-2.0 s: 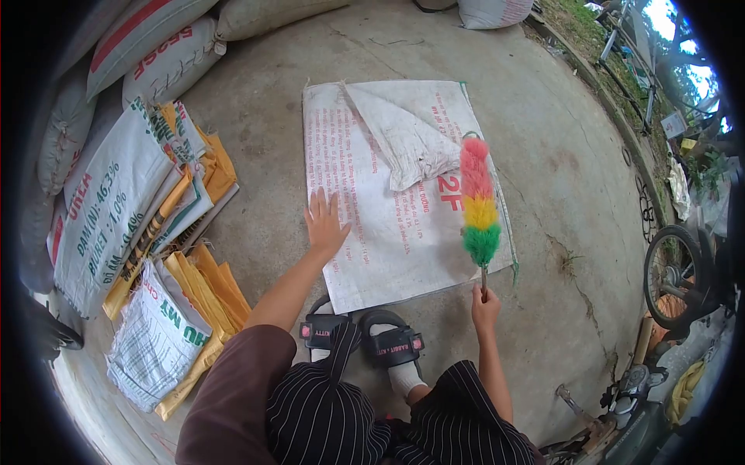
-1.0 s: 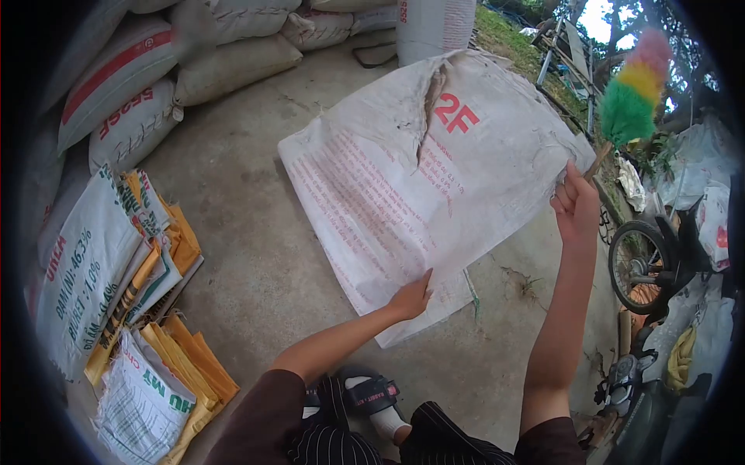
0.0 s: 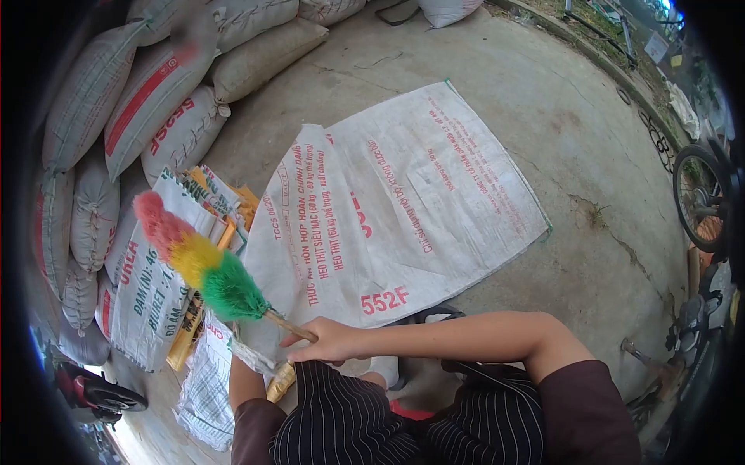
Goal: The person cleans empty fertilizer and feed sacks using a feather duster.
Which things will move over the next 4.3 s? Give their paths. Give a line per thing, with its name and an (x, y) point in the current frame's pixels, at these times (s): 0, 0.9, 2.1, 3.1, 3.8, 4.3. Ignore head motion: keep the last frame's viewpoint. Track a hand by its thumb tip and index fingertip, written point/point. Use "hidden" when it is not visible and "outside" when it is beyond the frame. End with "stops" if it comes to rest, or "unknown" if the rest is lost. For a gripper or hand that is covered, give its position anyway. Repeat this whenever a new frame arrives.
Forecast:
pink, yellow and green feather duster: (199, 258) (529, 164) (444, 217) hidden hidden hidden
white woven sack with red 552F print: (378, 215) (368, 225) (365, 248) (338, 251) (353, 227) (359, 227)
left hand: (232, 281)/(238, 272) (219, 293)/(202, 281) (470, 255)/(461, 260) (398, 274)/(406, 269) (336, 113)/(325, 118) (375, 178)/(352, 162)
right hand: (289, 357)/(289, 347) (530, 223)/(546, 222) (512, 238)/(512, 238) (481, 288)/(479, 300) (497, 274)/(497, 289) (496, 265)/(495, 281)

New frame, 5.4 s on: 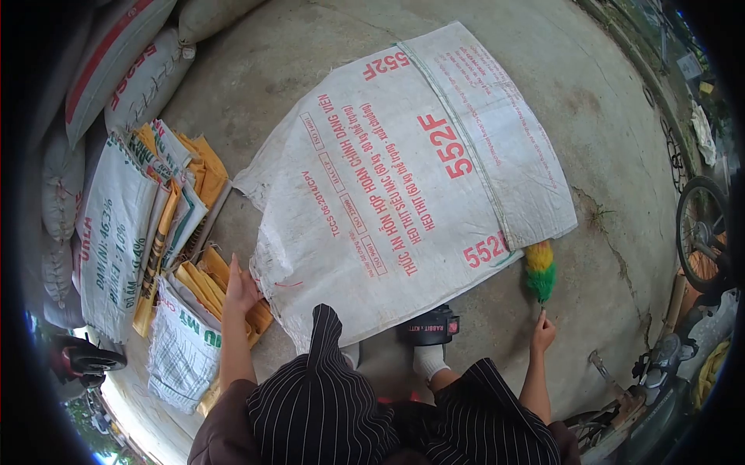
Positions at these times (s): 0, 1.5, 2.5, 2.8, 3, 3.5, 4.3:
pink, yellow and green feather duster: (539, 257) (435, 168) (376, 192) (359, 217) (349, 216) (381, 176) (443, 107)
white woven sack with red 552F print: (402, 192) (386, 177) (373, 176) (369, 172) (392, 163) (420, 162) (400, 167)
left hand: (236, 254)/(269, 264) (243, 211)/(245, 211) (234, 181)/(237, 178) (237, 157)/(244, 140) (306, 116)/(310, 87) (413, 136)/(395, 105) (335, 197)/(337, 199)
right hand: (544, 312)/(540, 328) (488, 237)/(495, 240) (417, 270)/(421, 275) (415, 286)/(421, 291) (401, 287)/(405, 290) (444, 306)/(441, 318) (484, 205)/(490, 202)

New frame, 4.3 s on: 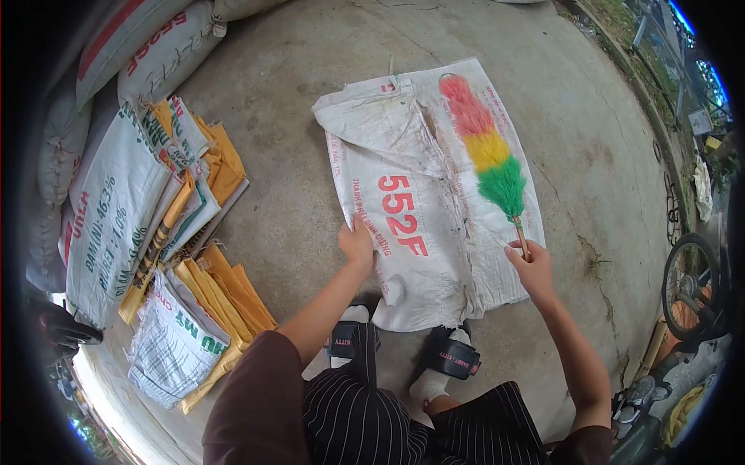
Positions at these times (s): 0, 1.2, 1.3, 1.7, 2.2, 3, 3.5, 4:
pink, yellow and green feather duster: (488, 151) (404, 261) (405, 266) (405, 265) (515, 218) (546, 214) (530, 241) (531, 235)
white woven sack with red 552F print: (428, 198) (382, 202) (382, 205) (379, 206) (414, 202) (414, 207) (406, 230) (406, 227)
left hand: (359, 217)/(360, 218) (251, 183)/(245, 181) (246, 185)/(242, 182) (242, 158)/(241, 160) (282, 230)/(284, 235) (290, 278)/(277, 262) (281, 300)/(281, 302) (278, 294)/(276, 303)
right hand: (511, 252)/(514, 249) (416, 338)/(444, 329) (408, 349)/(430, 344) (415, 345)/(424, 351) (549, 287)/(558, 292) (540, 290)/(542, 296) (536, 309)/(538, 317) (529, 300)/(531, 308)

